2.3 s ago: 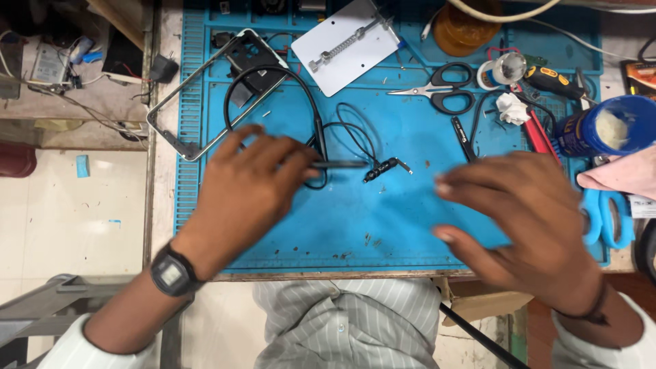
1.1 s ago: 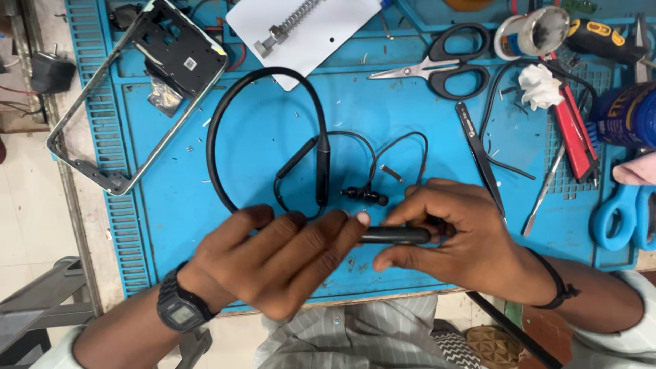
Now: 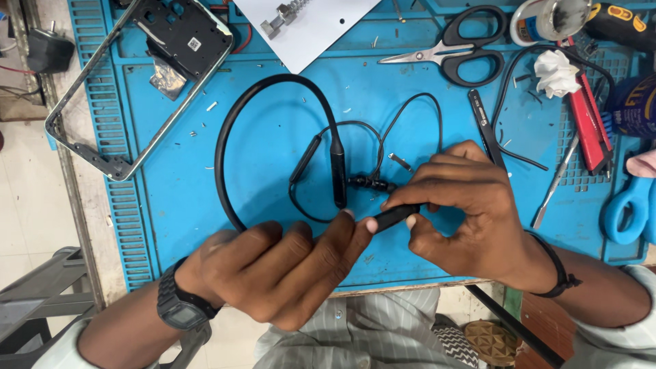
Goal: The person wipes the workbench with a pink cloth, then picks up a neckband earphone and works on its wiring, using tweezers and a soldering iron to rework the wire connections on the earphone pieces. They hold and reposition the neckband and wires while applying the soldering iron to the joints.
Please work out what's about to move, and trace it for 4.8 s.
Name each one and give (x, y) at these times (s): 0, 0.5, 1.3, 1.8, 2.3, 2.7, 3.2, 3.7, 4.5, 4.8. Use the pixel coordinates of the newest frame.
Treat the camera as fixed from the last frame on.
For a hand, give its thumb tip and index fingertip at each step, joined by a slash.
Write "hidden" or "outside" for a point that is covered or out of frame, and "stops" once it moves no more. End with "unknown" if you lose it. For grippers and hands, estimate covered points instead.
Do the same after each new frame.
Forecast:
black neckband earphone: (333, 128) (339, 129) (346, 127) (352, 123) (351, 120) (358, 130) (355, 127) (356, 120) (341, 116) (328, 115)
left hand: (342, 231)/(353, 214) (351, 218)/(362, 210) (369, 228)/(342, 195) (362, 210)/(340, 194) (362, 214)/(351, 191) (354, 216)/(316, 208) (341, 199)/(312, 183) (310, 223)/(296, 183) (191, 214)/(134, 214) (177, 239)/(131, 219)
right hand: (416, 226)/(394, 206) (384, 240)/(394, 210) (408, 235)/(409, 224) (389, 239)/(404, 202) (392, 228)/(399, 187) (396, 239)/(404, 203) (446, 183)/(468, 158) (420, 211)/(418, 188) (479, 152)/(447, 128) (505, 156)/(449, 134)

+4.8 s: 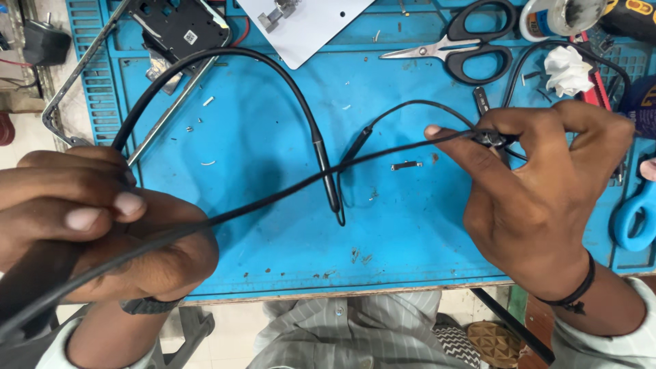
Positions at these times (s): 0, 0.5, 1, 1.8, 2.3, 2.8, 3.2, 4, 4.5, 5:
black neckband earphone: (308, 111) (297, 109) (299, 107) (299, 111) (302, 116) (322, 129) (310, 131) (304, 125) (323, 114) (328, 90)
left hand: (144, 236)/(99, 214) (150, 209)/(101, 218) (163, 205)/(101, 207) (184, 216)/(107, 217) (157, 225)/(120, 226) (71, 338)/(132, 259) (198, 309)/(193, 221) (297, 263)/(290, 205) (331, 303)/(266, 244) (324, 293)/(272, 260)
right hand: (499, 158)/(439, 133) (485, 156)/(451, 155) (480, 165)/(477, 167) (489, 151)/(466, 146) (468, 155)/(467, 147) (393, 234)/(369, 213) (414, 299)/(406, 289) (344, 267)/(315, 221) (381, 210)/(400, 205) (426, 178)/(404, 140)

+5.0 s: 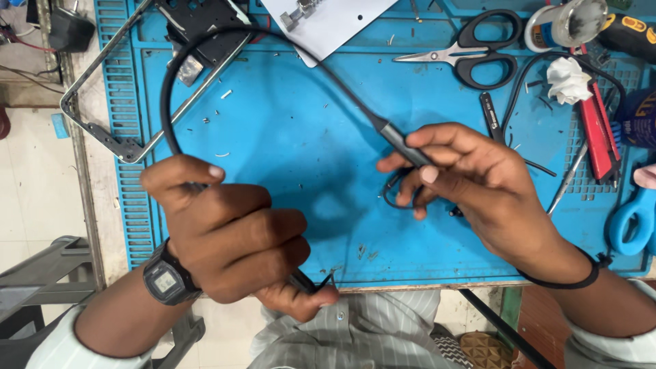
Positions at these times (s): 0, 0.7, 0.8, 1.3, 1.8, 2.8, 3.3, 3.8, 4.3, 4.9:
black neckband earphone: (343, 87) (420, 67) (422, 66) (401, 72) (471, 85) (413, 87) (334, 116) (269, 124) (303, 130) (306, 142)
left hand: (335, 280)/(285, 248) (361, 202)/(309, 197) (359, 201)/(308, 197) (353, 198)/(314, 206) (368, 231)/(347, 185) (367, 206)/(349, 172) (388, 227)/(418, 227) (386, 169)/(387, 146) (381, 176)/(370, 168) (374, 204)/(357, 210)
right hand: (431, 177)/(411, 140) (441, 181)/(442, 119) (439, 183)/(445, 121) (464, 158)/(447, 132) (460, 184)/(438, 161) (443, 215)/(429, 159) (407, 206)/(415, 188) (402, 198)/(410, 176) (401, 209)/(407, 185) (401, 247)/(415, 230)

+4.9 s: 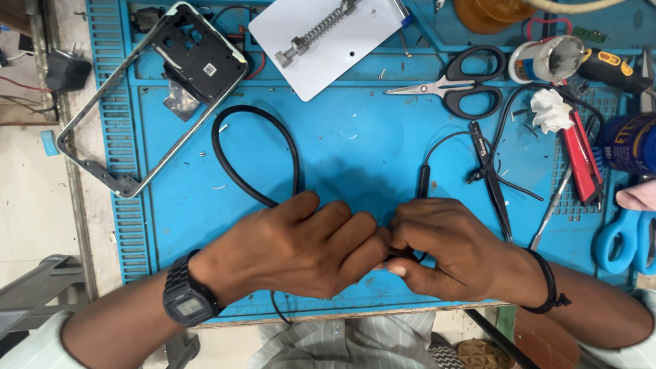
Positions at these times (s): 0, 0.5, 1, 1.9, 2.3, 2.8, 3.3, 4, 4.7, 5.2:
black neckband earphone: (296, 169) (292, 173) (292, 176) (305, 163) (348, 169) (349, 169) (304, 153) (294, 145) (302, 156) (304, 159)
black tweezers: (491, 179) (491, 179) (491, 179) (491, 179) (491, 179) (491, 179) (491, 179) (555, 106) (603, 199) (389, 202)
left hand: (364, 231)/(347, 238) (359, 253)/(321, 260) (362, 267)/(301, 277) (371, 246)/(308, 238) (374, 244)/(322, 228) (361, 224)/(360, 212) (338, 199)/(330, 190) (338, 192)/(330, 177) (351, 208)/(338, 186) (355, 205)/(327, 195)
right hand: (391, 273)/(405, 254) (385, 293)/(396, 278) (389, 297)/(404, 279) (392, 252)/(401, 214) (394, 251)/(402, 218) (489, 155)/(509, 137) (476, 201)/(516, 187) (556, 160)/(578, 152) (629, 188)/outside (410, 232)/(398, 187)

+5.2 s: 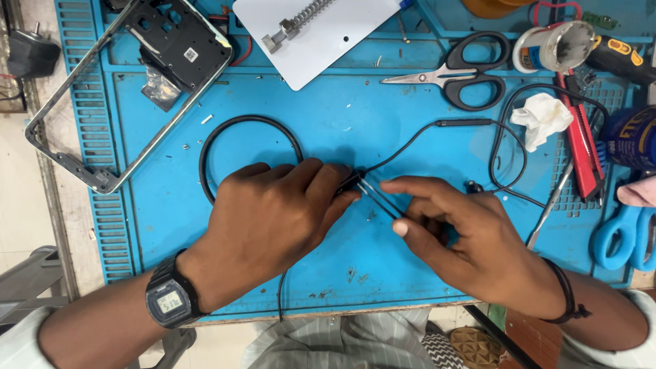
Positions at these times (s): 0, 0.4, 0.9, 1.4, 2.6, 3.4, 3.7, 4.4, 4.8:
black neckband earphone: (298, 152) (299, 154) (312, 163) (324, 165) (322, 166) (316, 160) stops
black tweezers: (387, 203) (390, 201) (390, 198) (387, 192) (393, 214) hidden hidden (398, 200) (400, 210)
left hand: (351, 200)/(322, 190) (351, 201)/(320, 193) (355, 209)/(336, 192) (360, 212)/(344, 199) (356, 208)/(344, 192) (360, 222)/(356, 179) (363, 225)/(356, 183) (362, 223)/(360, 179) (357, 222)/(359, 188)
right hand: (406, 227)/(395, 182) (400, 227)/(387, 188) (397, 222)/(393, 201) (390, 211)/(391, 206) (379, 200)/(394, 206) (403, 218)/(399, 214) (433, 223)/(427, 216) (397, 224)/(388, 209) (393, 233)/(391, 215)

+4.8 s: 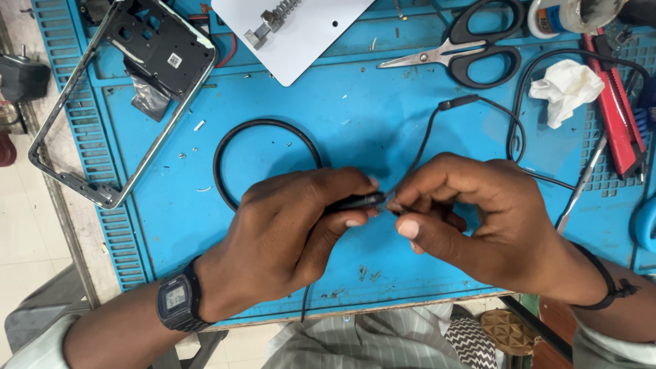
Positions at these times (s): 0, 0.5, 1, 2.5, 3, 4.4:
black neckband earphone: (317, 158) (332, 152) (343, 148) (350, 156) (352, 160) (364, 159)
black tweezers: (400, 209) (460, 245) (454, 244) (401, 215) (467, 190) (500, 204)
left hand: (363, 219)/(362, 183) (363, 243)/(374, 227) (361, 236)/(369, 214) (362, 229)/(367, 199) (359, 234)/(367, 204) (358, 230)/(370, 204)
right hand: (403, 226)/(400, 207) (425, 260)/(417, 236) (423, 258)/(418, 235) (432, 208)/(410, 203) (409, 205)/(395, 204) (421, 214)/(409, 202)

